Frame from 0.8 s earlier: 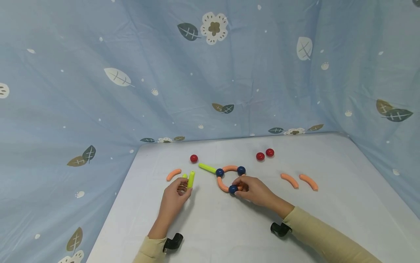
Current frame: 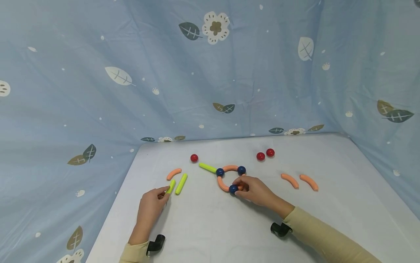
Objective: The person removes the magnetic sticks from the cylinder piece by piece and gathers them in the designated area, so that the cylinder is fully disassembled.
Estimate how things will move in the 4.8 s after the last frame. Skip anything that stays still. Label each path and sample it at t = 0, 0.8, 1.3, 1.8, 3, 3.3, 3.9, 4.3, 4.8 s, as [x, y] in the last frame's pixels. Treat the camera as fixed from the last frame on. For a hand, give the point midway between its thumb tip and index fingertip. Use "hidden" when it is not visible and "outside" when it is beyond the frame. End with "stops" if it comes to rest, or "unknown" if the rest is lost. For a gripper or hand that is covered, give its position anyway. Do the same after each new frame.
lime green straight stick: [207, 168] [207, 168] [207, 168] [207, 168] [207, 168] [207, 168] [207, 166] [205, 170] [205, 177]
dark blue ball: [241, 170] [241, 170] [241, 170] [241, 170] [241, 170] [241, 170] [240, 168] [237, 166] [232, 163]
dark blue ball: [233, 189] [234, 189] [233, 189] [233, 189] [234, 189] [234, 189] [237, 189] [241, 187] [245, 179]
orange curved stick: [241, 187] [241, 187] hidden hidden hidden hidden [244, 174] [243, 172] [241, 168]
left hand: [166, 193] [166, 192] [184, 186] [219, 188] [228, 190] [228, 191] [226, 191] [227, 193] [231, 196]
right hand: [233, 191] [233, 191] [232, 190] [231, 192] [231, 192] [232, 193] [235, 192] [239, 189] [244, 182]

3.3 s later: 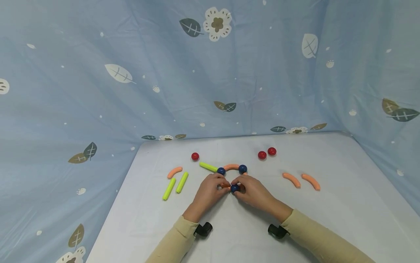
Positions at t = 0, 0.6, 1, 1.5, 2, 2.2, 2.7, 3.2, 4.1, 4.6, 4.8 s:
lime green straight stick: [209, 167] [208, 166] [206, 170] [206, 176] [201, 177] [201, 177] [212, 179] stops
dark blue ball: [243, 169] [241, 167] [238, 165] [234, 162] stops
dark blue ball: [235, 188] [238, 188] [242, 186] [246, 178] stops
orange curved stick: [225, 185] [224, 186] [224, 188] [226, 191] [229, 190] [228, 190] [227, 190] [227, 190] [242, 191] [270, 187] [278, 186]
left hand: [229, 190] [227, 190] [228, 192] [232, 195] [228, 189] [221, 182] [220, 179] stops
right hand: [233, 192] [236, 191] [240, 188] [245, 181] [244, 180] [242, 179] [229, 189] [225, 191] [240, 193] [270, 190] [277, 189]

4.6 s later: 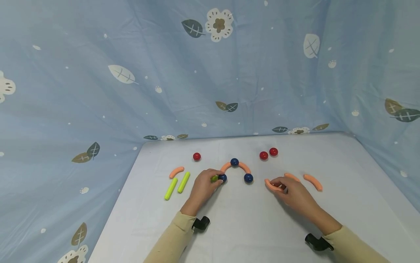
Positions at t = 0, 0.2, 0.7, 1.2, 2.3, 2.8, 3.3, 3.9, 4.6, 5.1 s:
lime green straight stick: [213, 178] [213, 178] [213, 179] [215, 181] [213, 185] [213, 186] [214, 186] [202, 181] [197, 181] [197, 181]
dark blue ball: [223, 178] [223, 178] [223, 178] [225, 181] [228, 185] stops
dark blue ball: [248, 178] [248, 178] [248, 178] [251, 181] hidden [256, 183] stops
orange curved stick: [272, 187] [279, 186] [282, 186] [280, 185] [285, 188] stops
left hand: [221, 179] [222, 179] [222, 179] [224, 182] [215, 186] [213, 187] [213, 187] [201, 182] [195, 180] [199, 179]
right hand: [271, 190] [279, 189] [283, 189] [282, 186] [234, 188] [226, 188] [226, 187] [226, 188] [226, 188] [233, 187]

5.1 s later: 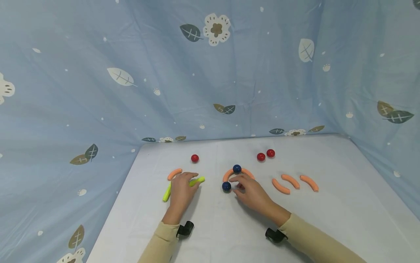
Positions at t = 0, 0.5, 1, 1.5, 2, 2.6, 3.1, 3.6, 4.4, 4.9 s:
dark blue ball: [226, 187] [226, 187] [227, 190] [234, 195] [235, 194] [234, 194] [235, 197] [249, 186] [255, 165] [255, 165]
dark blue ball: [237, 169] [237, 169] [232, 170] [221, 176] [221, 176] [222, 177] [222, 176] [221, 177] [218, 183] [217, 184]
dark blue ball: [253, 184] [252, 184] [251, 182] [243, 178] [243, 179] [243, 178] [243, 178] [242, 178] stops
orange curved stick: [228, 174] [228, 174] [225, 176] [222, 187] [223, 189] [223, 190] [223, 190] [223, 190] [223, 196] [223, 197]
orange curved stick: [247, 172] [247, 172] [244, 172] [232, 173] [232, 173] [232, 173] [232, 173] [231, 173] [229, 176] [228, 178]
left hand: [197, 180] [214, 183] [225, 192] [230, 198] [223, 188] [223, 182] [223, 182] [223, 183] [222, 188] [217, 183]
right hand: [230, 188] [249, 185] [250, 184] [244, 179] [241, 183] [232, 196] [233, 199] [247, 188] [254, 166] [255, 166]

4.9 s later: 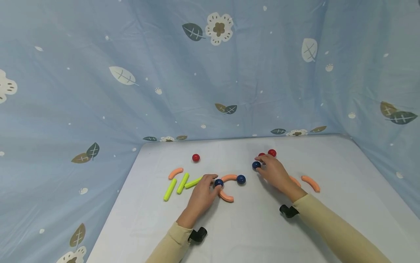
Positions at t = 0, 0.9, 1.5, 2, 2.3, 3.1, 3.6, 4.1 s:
dark blue ball: [241, 179] [241, 179] [241, 179] [241, 179] [241, 180] [239, 181] [237, 185] [236, 188]
orange curved stick: [224, 197] [229, 199] [234, 201] [264, 193] [271, 193] stops
orange curved stick: [229, 178] [230, 180] [230, 179] [230, 179] [229, 181] [227, 182] [225, 184] [225, 185]
left hand: [218, 183] [221, 190] [222, 190] [222, 191] [221, 191] [222, 185] [224, 186] [227, 187]
right hand: [256, 166] [229, 201] [234, 203] [265, 196] [273, 195] [238, 184] [233, 188] [232, 190]

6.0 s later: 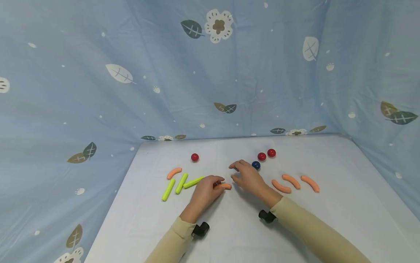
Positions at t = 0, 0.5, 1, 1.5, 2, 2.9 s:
dark blue ball: hidden [211, 193] [211, 194] [212, 193] [213, 192] [210, 177]
orange curved stick: [224, 186] [221, 187] [223, 191] [250, 192] [297, 193] [297, 199]
left hand: [224, 187] [213, 193] [212, 196] [211, 196] [213, 194] [210, 179]
right hand: [230, 174] [220, 188] [222, 193] [248, 194] [295, 196] [292, 196]

